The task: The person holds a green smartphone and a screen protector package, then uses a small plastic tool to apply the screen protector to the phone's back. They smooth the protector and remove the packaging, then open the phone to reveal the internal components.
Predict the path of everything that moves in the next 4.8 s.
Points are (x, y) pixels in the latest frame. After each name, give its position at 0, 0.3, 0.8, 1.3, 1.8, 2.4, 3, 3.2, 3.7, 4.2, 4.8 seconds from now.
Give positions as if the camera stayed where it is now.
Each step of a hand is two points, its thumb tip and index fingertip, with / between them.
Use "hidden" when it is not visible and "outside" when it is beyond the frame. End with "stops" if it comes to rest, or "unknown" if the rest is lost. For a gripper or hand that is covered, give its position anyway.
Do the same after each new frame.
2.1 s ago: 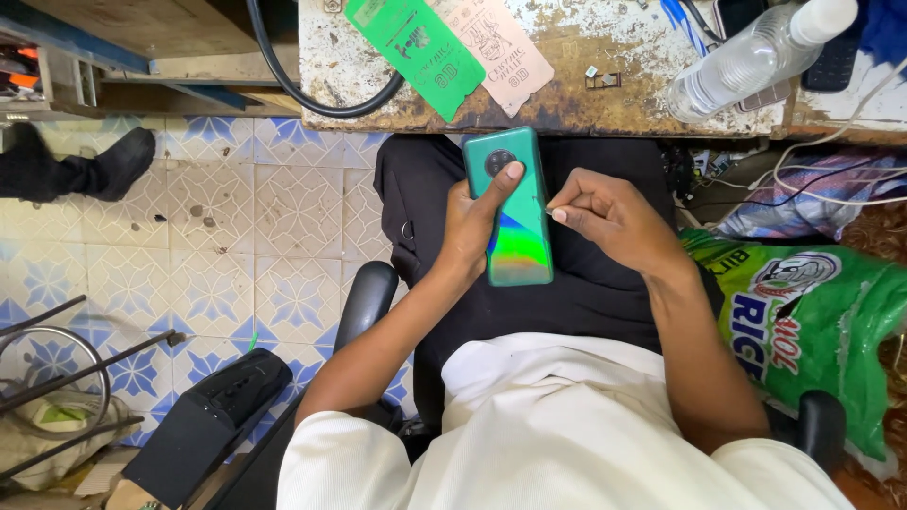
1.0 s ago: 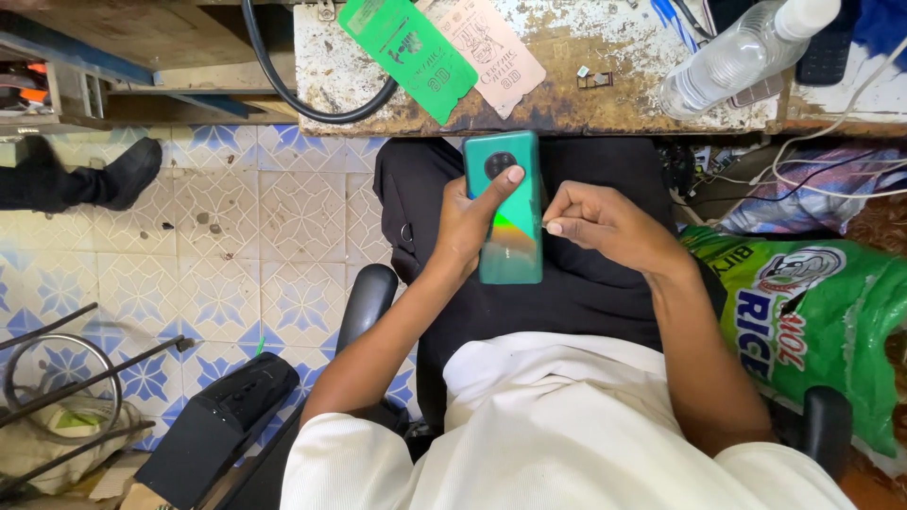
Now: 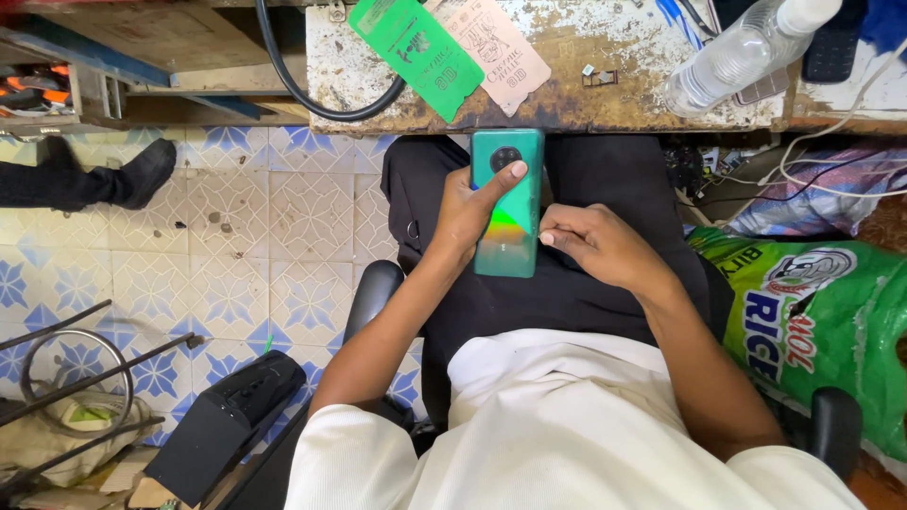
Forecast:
green smartphone: (507, 203) (508, 202) (498, 193) (475, 178) (428, 173) (447, 184) (446, 181) (450, 176) (445, 168) (443, 171) (439, 165)
green phone back cover: (507, 203) (508, 202) (498, 193) (475, 178) (428, 173) (447, 184) (446, 181) (450, 176) (445, 168) (443, 171) (439, 165)
small thin pry tool: (539, 235) (532, 241) (522, 250) (511, 259) (514, 232) (506, 243) (508, 236) (513, 230) (516, 226) (525, 204) (521, 208)
left hand: (528, 163)/(504, 195) (523, 167)/(502, 196) (515, 159)/(495, 188) (488, 138)/(474, 164) (400, 132)/(431, 160) (428, 148)/(452, 169) (433, 145)/(448, 165) (447, 144)/(449, 167) (441, 126)/(443, 153) (408, 138)/(425, 162) (424, 162)/(486, 149)
right hand: (550, 232)/(545, 249) (553, 232)/(548, 251) (539, 225)/(541, 243) (518, 258)/(521, 267) (527, 234)/(513, 232) (517, 246)/(500, 230) (526, 240)/(510, 234) (524, 233)/(510, 225) (527, 225)/(516, 221) (530, 208)/(529, 201) (527, 211)/(524, 210)

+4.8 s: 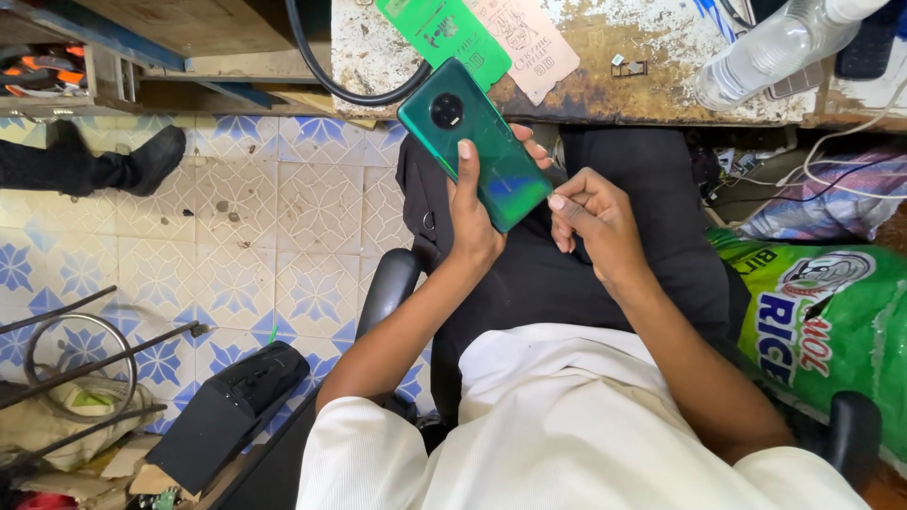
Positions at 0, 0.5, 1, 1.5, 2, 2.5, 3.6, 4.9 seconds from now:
green smartphone: (475, 146) (477, 145) (478, 146) (477, 149) (467, 146) (465, 151) (448, 162) (509, 148)
green phone back cover: (475, 146) (477, 145) (478, 146) (477, 149) (467, 146) (465, 151) (448, 162) (509, 148)
small thin pry tool: (550, 195) (540, 207) (538, 209) (535, 213) (512, 224) (510, 228) (506, 226) hidden
left hand: (461, 142)/(522, 131) (465, 143)/(524, 132) (467, 143)/(523, 133) (467, 146)/(520, 135) (448, 144)/(511, 130) (436, 152)/(510, 134) (410, 155)/(454, 120) (477, 162)/(495, 99)
right hand: (556, 199)/(553, 198) (548, 209)/(548, 209) (542, 212)/(544, 211) (539, 215)/(541, 216) (520, 227)/(519, 223) (514, 231)/(516, 232) (515, 228)/(516, 229) (590, 178)/(600, 189)

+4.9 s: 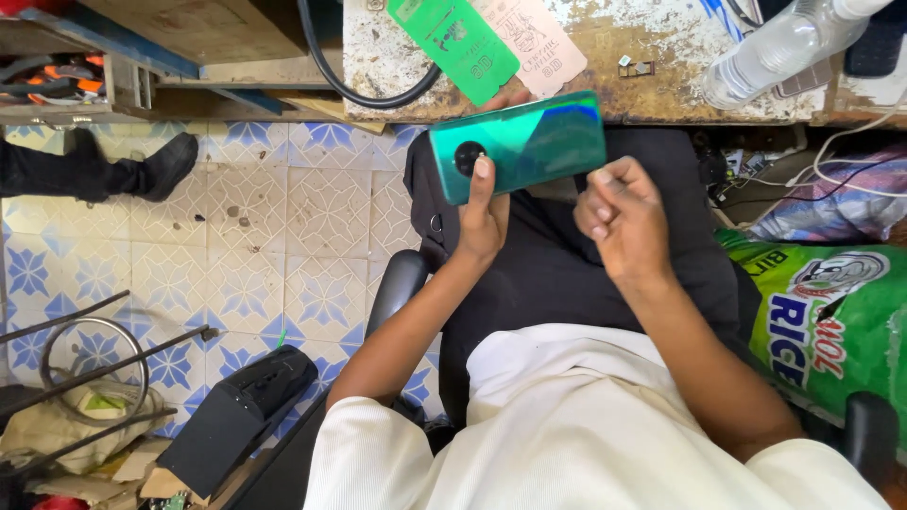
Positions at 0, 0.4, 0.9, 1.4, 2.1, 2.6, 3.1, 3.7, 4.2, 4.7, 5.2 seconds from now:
green smartphone: (517, 147) (579, 151) (571, 152) (569, 150) (568, 154) (558, 146) (560, 151) (559, 143) (564, 140) (571, 153) (559, 165)
green phone back cover: (517, 147) (579, 151) (572, 152) (569, 150) (569, 154) (558, 146) (560, 151) (559, 143) (564, 140) (576, 140) (564, 135)
small thin pry tool: hidden (645, 156) (628, 163) (602, 176) (592, 182) (561, 196) (542, 214) (525, 227) (531, 223) (548, 201) hidden
left hand: (486, 161)/(503, 100) (538, 147)/(553, 117) (532, 149)/(545, 119) (526, 147)/(539, 120) (525, 155)/(537, 127) (507, 149)/(518, 120) (475, 157)/(516, 125) (465, 154)/(524, 115) (487, 153)/(528, 112) (479, 146)/(532, 117) (463, 134)/(536, 111)
right hand: (597, 177)/(607, 188) (653, 157)/(653, 158) (635, 163)/(639, 163) (609, 180)/(612, 177) (598, 184)/(600, 185) (563, 197)/(563, 197) (546, 218)/(545, 221) (531, 231)/(528, 235) (536, 227)/(535, 232) (551, 199)/(550, 195) (576, 153)/(584, 153)

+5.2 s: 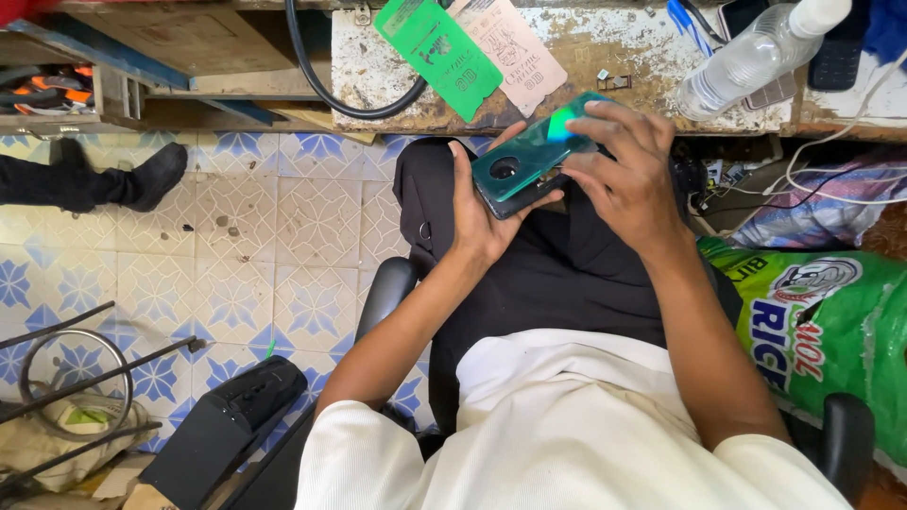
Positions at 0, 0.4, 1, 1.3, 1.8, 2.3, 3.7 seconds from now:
green smartphone: (543, 174) (538, 169) (539, 160) (544, 170) (522, 177) (500, 175) (468, 144)
green phone back cover: (546, 146) (536, 137) (537, 120) (562, 117) (575, 124) (575, 119) (543, 26)
small thin pry tool: hidden hidden hidden (580, 122) (602, 121) hidden hidden
left hand: (449, 145)/(520, 123) (448, 136)/(521, 115) (526, 178)/(533, 169) (524, 182)/(531, 168) (505, 162)/(507, 158) (477, 155)/(511, 129) (409, 117)/(495, 87)
right hand: (558, 164)/(566, 163) (557, 154)/(558, 152) (563, 129)/(561, 128) (591, 119)/(590, 114) (606, 118)/(610, 115) (609, 113)/(614, 111) outside

